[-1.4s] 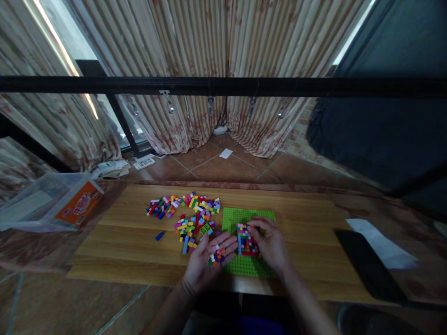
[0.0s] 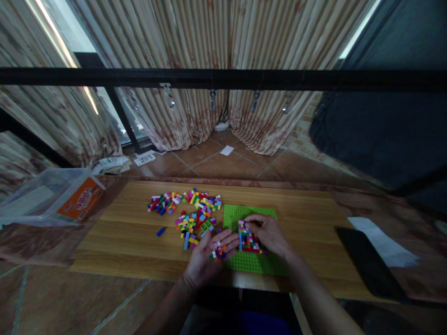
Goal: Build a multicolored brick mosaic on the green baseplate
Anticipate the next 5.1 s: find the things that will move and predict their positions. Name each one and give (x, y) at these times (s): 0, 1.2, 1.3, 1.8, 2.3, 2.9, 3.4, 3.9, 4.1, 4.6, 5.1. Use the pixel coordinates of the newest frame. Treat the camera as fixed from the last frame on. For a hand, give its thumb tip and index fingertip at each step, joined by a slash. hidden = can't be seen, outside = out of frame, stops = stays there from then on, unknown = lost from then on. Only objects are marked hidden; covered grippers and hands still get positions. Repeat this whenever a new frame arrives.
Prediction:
small toy brick: hidden hidden (229, 246) (251, 224) (247, 222) (245, 221) hidden hidden hidden hidden hidden
right hand: (246, 224)/(242, 224) (227, 247)/(222, 249) (233, 245)/(227, 247) (256, 226)/(251, 224) (249, 223)/(244, 222) (250, 223)/(242, 219) (248, 224)/(237, 222) (249, 215)/(244, 211) (238, 219)/(238, 226) (240, 219)/(238, 225) (221, 259)/(216, 253)

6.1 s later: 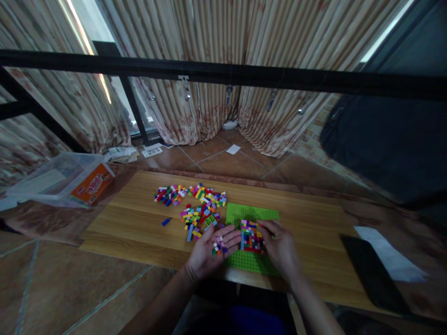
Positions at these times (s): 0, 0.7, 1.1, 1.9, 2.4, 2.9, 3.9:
right hand: (261, 226)/(255, 223) (256, 223)/(248, 227) (256, 225)/(248, 219) (252, 220)/(249, 224) (253, 220)/(249, 223) (224, 245)/(218, 244) (262, 224)/(262, 225)

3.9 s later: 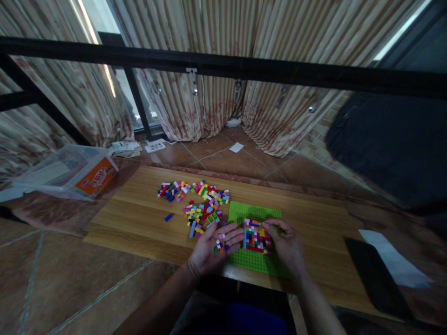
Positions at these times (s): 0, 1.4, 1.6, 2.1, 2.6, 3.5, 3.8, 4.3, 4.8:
small blue brick: hidden hidden hidden hidden (250, 234) (257, 223) (257, 223) (257, 223) hidden
right hand: (266, 224)/(265, 224) (258, 223)/(255, 221) (261, 223)/(260, 218) (228, 249)/(223, 248) (253, 236)/(247, 234) (263, 223)/(256, 218) (262, 223)/(256, 213) (262, 224)/(256, 210) (223, 240)/(217, 237)

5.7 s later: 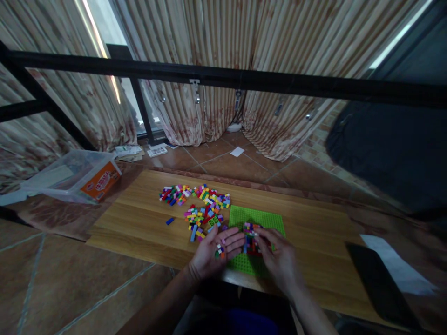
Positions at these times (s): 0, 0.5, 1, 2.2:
small white brick: (256, 234) (266, 226) (264, 227) hidden
right hand: (258, 237)/(251, 231) (268, 229)/(265, 226) (265, 229)/(262, 226) (230, 245)/(222, 244)

